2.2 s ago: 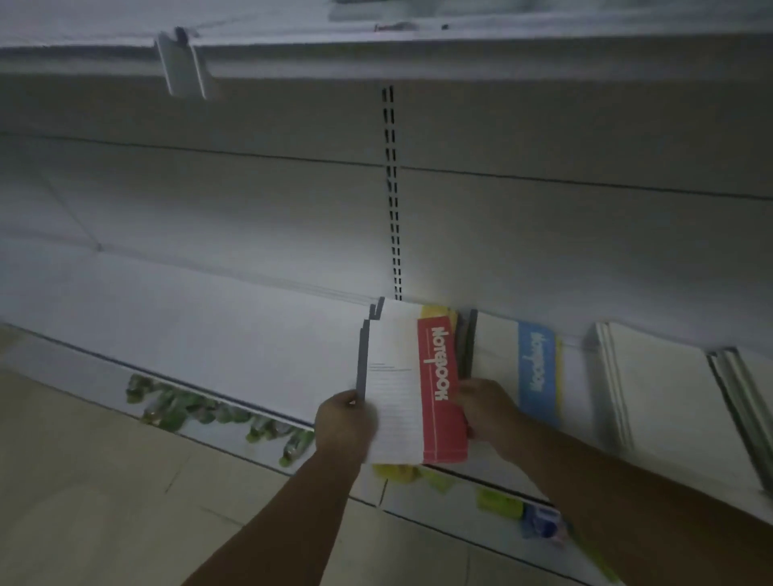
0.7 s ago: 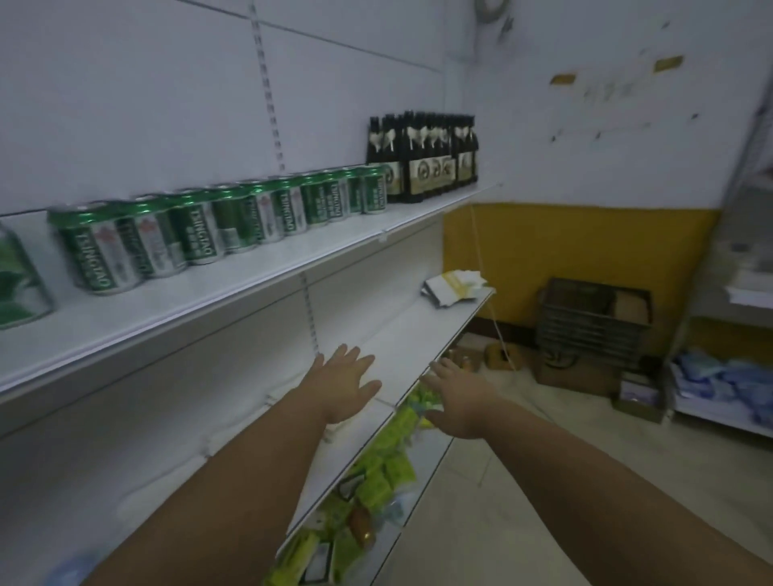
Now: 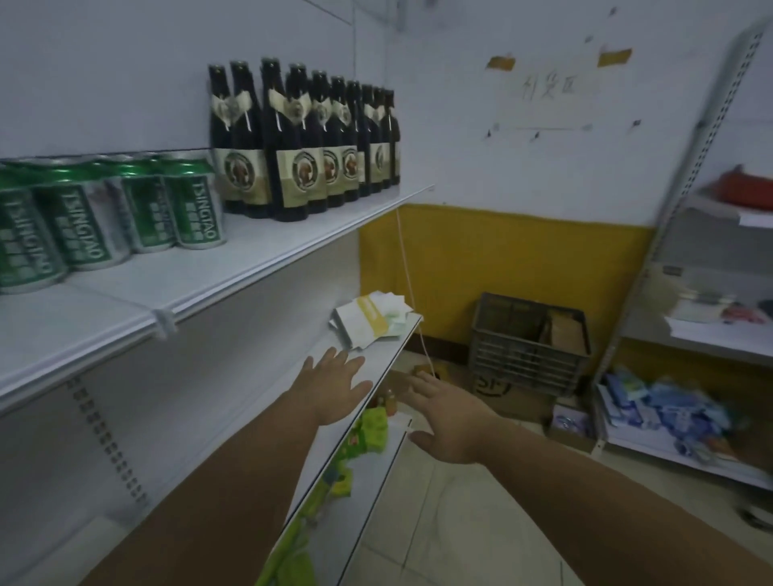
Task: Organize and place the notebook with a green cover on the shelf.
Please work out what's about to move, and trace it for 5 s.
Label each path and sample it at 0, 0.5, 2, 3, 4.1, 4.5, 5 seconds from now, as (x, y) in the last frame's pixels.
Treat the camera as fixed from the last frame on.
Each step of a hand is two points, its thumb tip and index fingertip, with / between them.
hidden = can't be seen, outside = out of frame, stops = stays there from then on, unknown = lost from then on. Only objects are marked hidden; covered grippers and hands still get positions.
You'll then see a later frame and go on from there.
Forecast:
white notebooks with yellow stripe: (364, 320) (364, 320) (370, 340) (361, 348) (356, 349) (330, 453) outside
left hand: (370, 377)/(362, 351) (429, 317)/(400, 316) (380, 326)/(369, 332) (364, 345)/(356, 347) (358, 362)/(341, 365) (346, 463)/(317, 479) outside
right hand: (406, 430)/(396, 385) (449, 345)/(432, 326) (399, 340)/(386, 344) (388, 340)/(380, 346) (392, 335)/(351, 339) (320, 433)/(306, 443) outside

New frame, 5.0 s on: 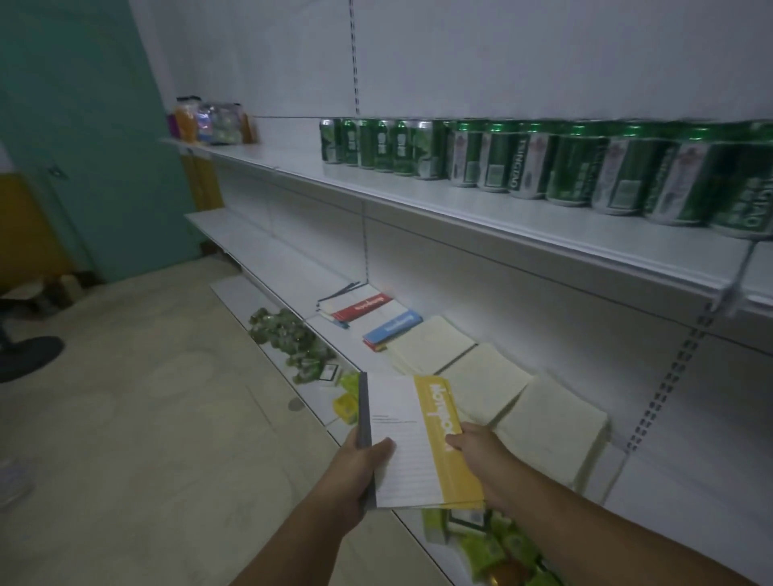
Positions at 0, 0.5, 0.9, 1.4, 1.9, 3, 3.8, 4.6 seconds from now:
white notebooks with yellow stripe: (419, 440) (332, 336) (312, 339) (365, 326) (381, 321) stops
left hand: (392, 442)/(387, 418) (302, 338)/(306, 331) (281, 334)/(287, 335) (340, 311)/(341, 315) (355, 293)/(363, 291) (509, 388)/(563, 378) outside outside
right hand: (447, 436)/(435, 434) (351, 331)/(345, 325) (318, 331)/(320, 332) (372, 333)/(367, 329) (379, 317)/(394, 309) (527, 529)/(612, 505) unknown

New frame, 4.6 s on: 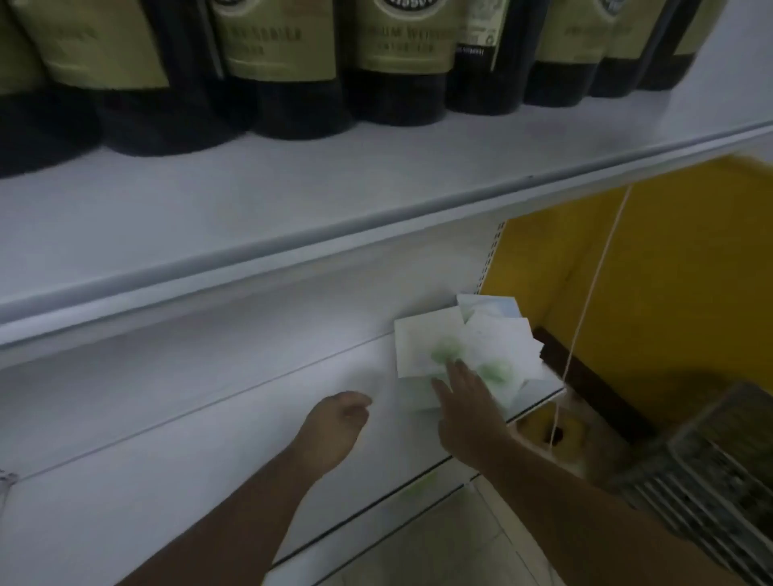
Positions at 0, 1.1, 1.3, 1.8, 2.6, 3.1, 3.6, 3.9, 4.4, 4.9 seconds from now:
notebooks with green tree and mint band: (434, 355) (382, 417) (386, 422) (413, 409) (394, 444) outside hidden hidden hidden hidden
left hand: (363, 409)/(369, 401) (377, 415)/(376, 402) (378, 416)/(375, 400) (407, 406)/(405, 393) (358, 455)/(352, 432) outside unknown
right hand: (443, 409)/(433, 367) (446, 417)/(453, 361) (454, 395)/(447, 361) (446, 435)/(426, 411) (432, 410)/(406, 426) (109, 581)/(107, 556) unknown

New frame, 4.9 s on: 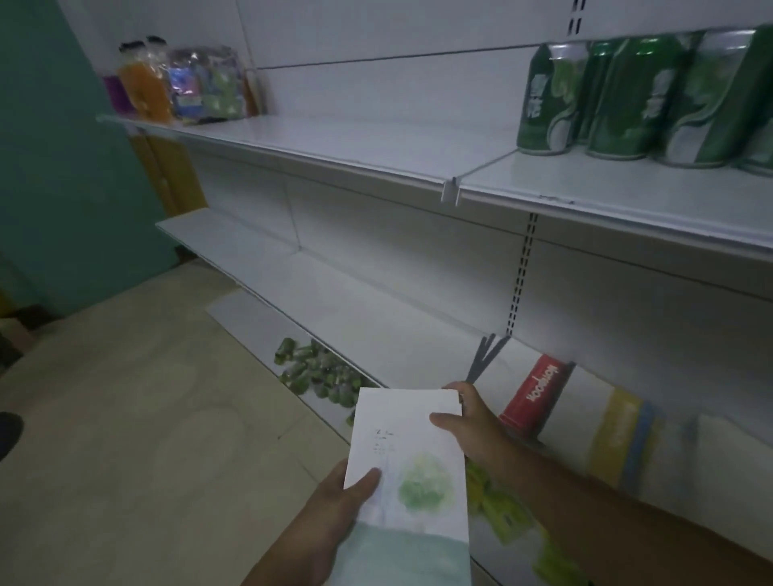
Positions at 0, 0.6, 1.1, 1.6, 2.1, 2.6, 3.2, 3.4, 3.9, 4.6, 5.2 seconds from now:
notebooks with green tree and mint band: (407, 487) (372, 357) (392, 351) (405, 330) hidden hidden hidden hidden hidden hidden hidden
left hand: (377, 466)/(379, 454) (359, 336)/(365, 342) (379, 331)/(378, 337) (387, 328)/(390, 319) (545, 362)/(581, 345) outside unknown
right hand: (430, 419)/(438, 397) (404, 325)/(423, 315) (402, 359)/(401, 347) (415, 349)/(439, 337) (575, 453)/(635, 412) unknown

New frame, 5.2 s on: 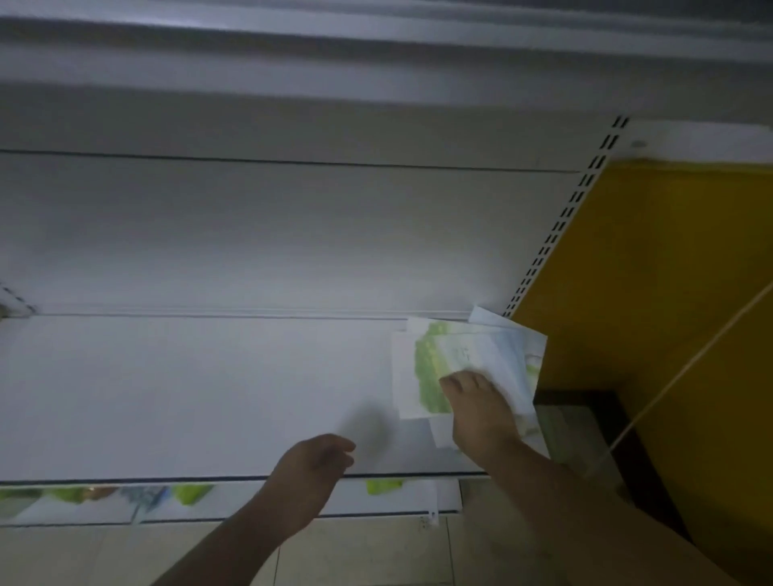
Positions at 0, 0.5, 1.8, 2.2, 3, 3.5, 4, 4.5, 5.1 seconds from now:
notebooks with green meadow and blue sky: (453, 372) (377, 435) (330, 419) (302, 411) outside outside outside outside outside
left hand: (349, 470)/(357, 459) (345, 440)/(357, 416) (304, 428)/(321, 398) (272, 430)/(285, 389) outside outside unknown
right hand: (461, 414)/(439, 379) (426, 438)/(383, 434) (420, 434)/(363, 397) (419, 389)/(414, 355) (60, 486)/outside outside outside outside outside

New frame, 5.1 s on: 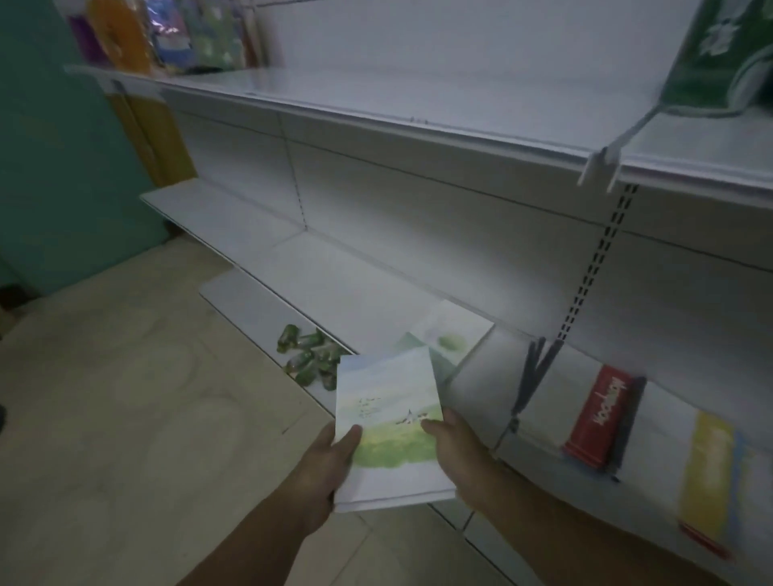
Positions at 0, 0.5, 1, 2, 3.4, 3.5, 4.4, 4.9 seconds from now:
notebooks with green meadow and blue sky: (391, 428) (396, 359) (435, 330) hidden hidden hidden hidden hidden
left hand: (360, 422)/(359, 416) (365, 358)/(374, 356) (405, 327)/(414, 330) unknown
right hand: (414, 423)/(417, 409) (415, 358)/(414, 354) (445, 344)/(447, 352) unknown

